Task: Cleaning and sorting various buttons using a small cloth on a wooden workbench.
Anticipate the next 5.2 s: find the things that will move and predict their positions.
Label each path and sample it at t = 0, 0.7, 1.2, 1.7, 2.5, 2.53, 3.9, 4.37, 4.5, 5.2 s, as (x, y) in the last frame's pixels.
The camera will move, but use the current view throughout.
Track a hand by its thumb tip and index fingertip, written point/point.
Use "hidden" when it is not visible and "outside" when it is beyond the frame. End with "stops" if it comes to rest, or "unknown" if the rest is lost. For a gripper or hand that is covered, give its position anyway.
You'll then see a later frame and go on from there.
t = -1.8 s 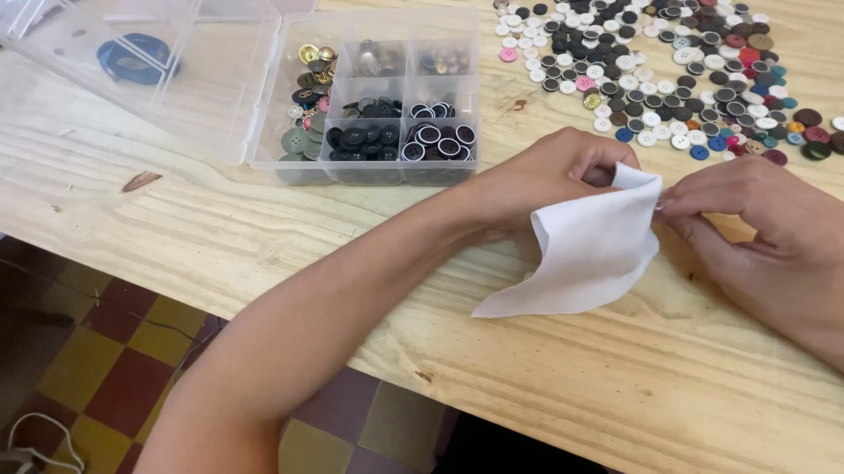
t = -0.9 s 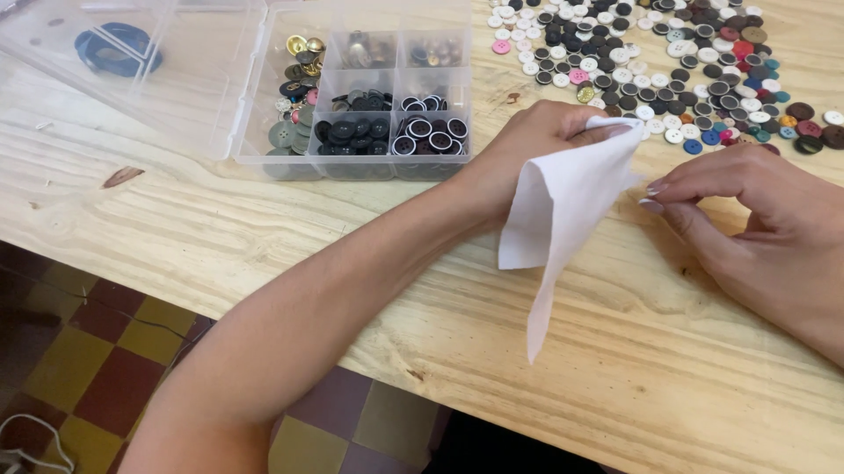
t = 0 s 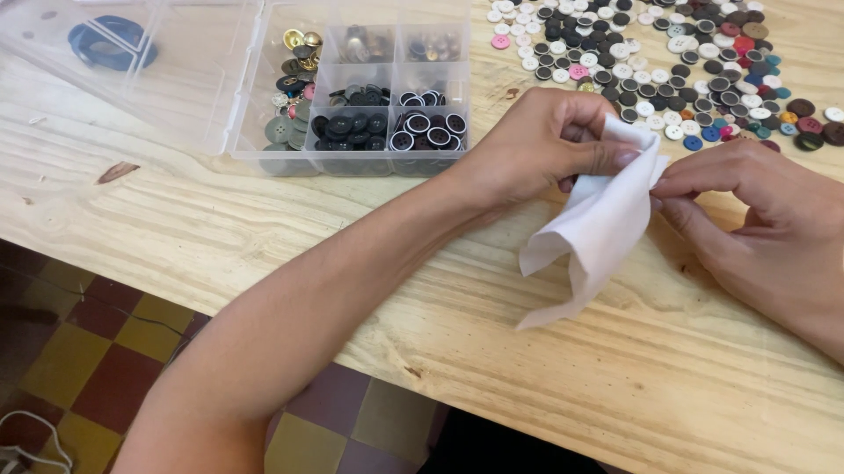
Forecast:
white cloth: (600, 221) (588, 239) (592, 232) (583, 234) (596, 247) (596, 247) (601, 246) (588, 234) (603, 231) (616, 181)
dark button with white rim: hidden hidden hidden hidden hidden hidden hidden (667, 159) (665, 163) (655, 183)
left hand: (639, 155)/(616, 157) (633, 184)/(630, 178) (639, 161)/(594, 177) (637, 149)/(601, 174) (640, 176)/(619, 198) (639, 180)/(626, 195) (649, 173)/(655, 192) (626, 102)/(624, 139) (639, 84)/(621, 135) (622, 157)/(591, 138)
right hand: (658, 188)/(660, 187) (661, 190)/(660, 190) (655, 195)/(655, 192) (658, 192)/(651, 195) (665, 178)/(665, 176) (667, 178)/(663, 177) (656, 188)/(666, 160) (681, 165)/(694, 153) (695, 150)/(712, 139) (765, 106)/(759, 108)

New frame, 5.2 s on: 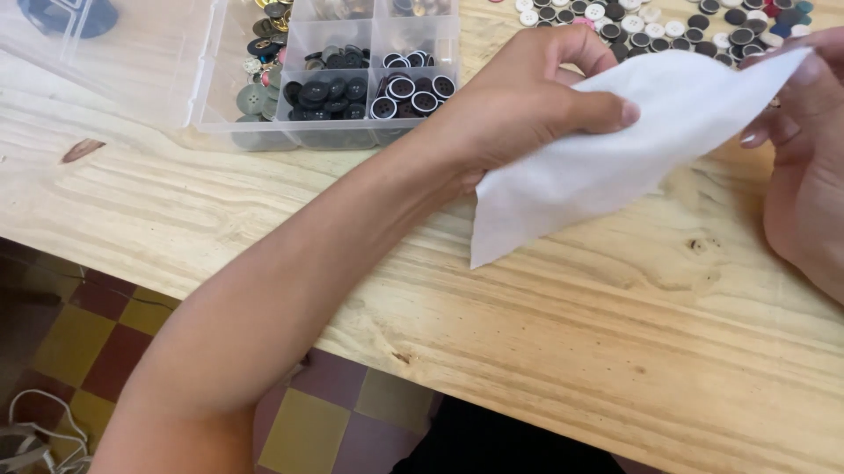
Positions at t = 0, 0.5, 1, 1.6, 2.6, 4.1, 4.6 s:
white cloth: (626, 145) (610, 177) (618, 187) (623, 184) (643, 169) (609, 213) (608, 210)
dark button with white rim: (669, 146) (661, 162) (687, 138) (680, 147) (667, 151) hidden hidden
left hand: (635, 116)/(601, 96) (677, 118)/(667, 156) (624, 156)/(656, 158) (617, 161)/(634, 154) (592, 136)/(639, 134) (666, 139)/(638, 166) (659, 135)/(624, 161)
right hand: (797, 56)/(789, 59) (673, 160)/(681, 144) (693, 138)/(726, 117) (677, 151)/(732, 84) (664, 146)/(714, 95) (695, 145)/(697, 120) (682, 154)/(694, 127)

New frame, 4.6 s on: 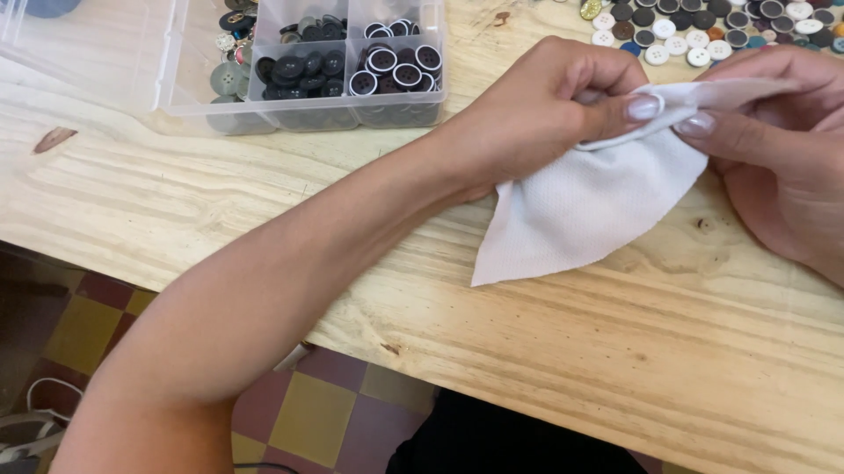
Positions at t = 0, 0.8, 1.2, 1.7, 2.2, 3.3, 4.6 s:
white cloth: (609, 187) (605, 171) (604, 175) (590, 208) (589, 212) (592, 200) (587, 187)
left hand: (666, 101)/(627, 132) (655, 94)/(631, 115) (639, 85)/(623, 115) (684, 111)/(595, 134) (670, 152)/(615, 167) (667, 119)/(637, 146) (685, 124)/(637, 134)
right hand: (691, 123)/(705, 93) (698, 122)/(717, 90) (691, 122)/(708, 92) (702, 128)/(700, 94) (688, 134)/(689, 104) (686, 135)/(682, 96) (687, 139)/(693, 107)

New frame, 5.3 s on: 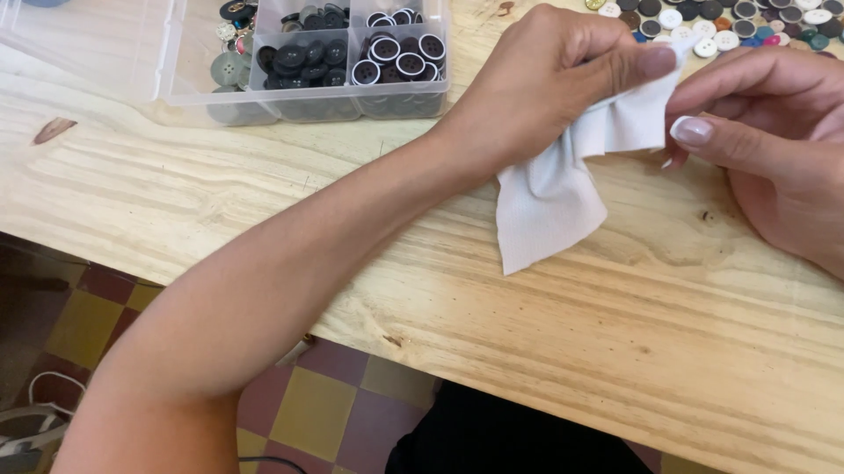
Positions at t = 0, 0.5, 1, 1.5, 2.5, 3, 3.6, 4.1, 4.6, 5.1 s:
white cloth: (574, 171) (587, 158) (600, 159) (584, 168) (588, 165) (588, 171) (586, 205) (596, 192) (597, 185) (594, 194)
dark button with white rim: hidden hidden hidden hidden hidden hidden hidden hidden (672, 114) (662, 130)
left hand: (677, 51)/(619, 111) (675, 79)/(631, 93) (607, 83)/(629, 100) (615, 107)/(624, 120) (683, 87)/(624, 119) (680, 105)/(597, 126) (707, 147)/(577, 144) (694, 104)/(601, 137) (656, 97)/(628, 121) (681, 100)/(634, 148)
right hand: (683, 127)/(681, 103) (693, 130)/(697, 98) (686, 128)/(687, 95) (686, 128)/(680, 102) (677, 130)/(683, 98) (684, 121)/(692, 93) (657, 154)/(667, 111) (659, 133)/(670, 99) (677, 112)/(701, 87) (651, 132)/(687, 106)

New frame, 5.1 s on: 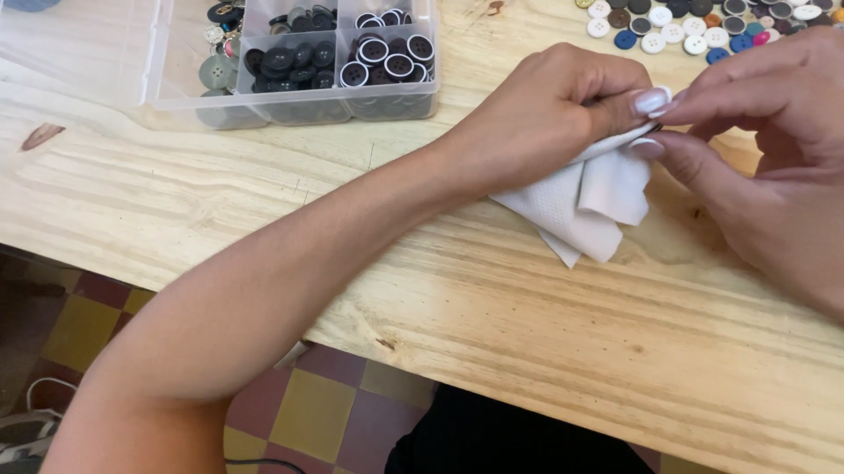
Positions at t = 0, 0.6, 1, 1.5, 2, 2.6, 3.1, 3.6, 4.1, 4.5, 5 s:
white cloth: (587, 195) (600, 207) (591, 194) (589, 176) (598, 186) (597, 176) (597, 182) (588, 179) (589, 189) (588, 181) (580, 168)
dark button with white rim: (654, 129) (661, 106) (657, 116) (671, 117) hidden hidden hidden hidden hidden hidden (639, 105)
left hand: (672, 100)/(626, 148) (689, 173)/(635, 158) (665, 89)/(600, 138) (669, 115)/(636, 126) (683, 117)/(596, 138) (680, 103)/(675, 111) (686, 107)/(685, 120) (674, 113)/(675, 122) (684, 107)/(698, 133) (687, 116)/(696, 118) (656, 87)/(648, 114)
right hand: (643, 132)/(679, 105) (653, 112)/(683, 83) (632, 137)/(671, 93) (647, 114)/(676, 114) (657, 103)/(656, 95) (670, 97)/(668, 76) (677, 107)/(691, 78) (652, 115)/(657, 90) (681, 109)/(688, 98) (673, 119)/(679, 84) (664, 116)/(659, 76)

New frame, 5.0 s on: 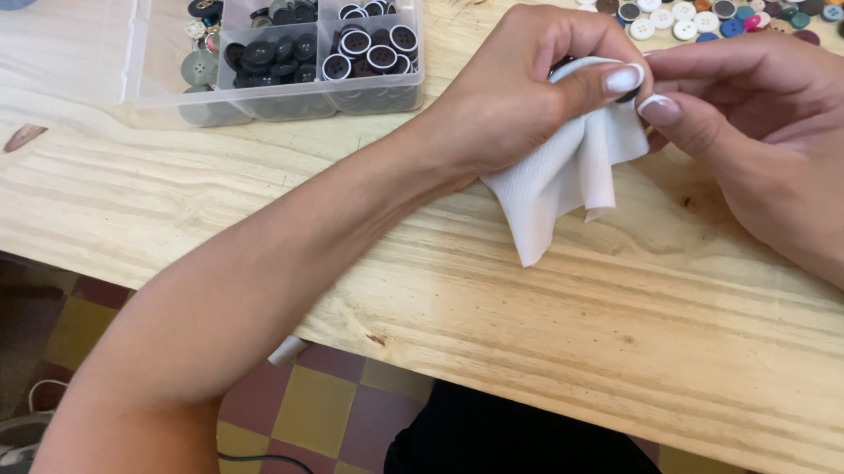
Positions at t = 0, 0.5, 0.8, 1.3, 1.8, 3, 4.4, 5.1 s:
dark button with white rim: (628, 92) (641, 81) (650, 74) (646, 73) (637, 82) (664, 88) (653, 98) hidden
left hand: (644, 73)/(637, 101) (665, 69)/(670, 65) (674, 90)/(634, 85) (663, 90)/(638, 74) (657, 97)/(645, 94) (631, 75)/(628, 63) (620, 60)/(636, 59) (659, 105)/(627, 99)
right hand: (654, 103)/(650, 63) (654, 90)/(666, 38) (659, 81)/(692, 47) (668, 74)/(705, 43) (672, 74)/(705, 39) (665, 86)/(695, 45) (656, 96)/(683, 48) (648, 108)/(656, 74)

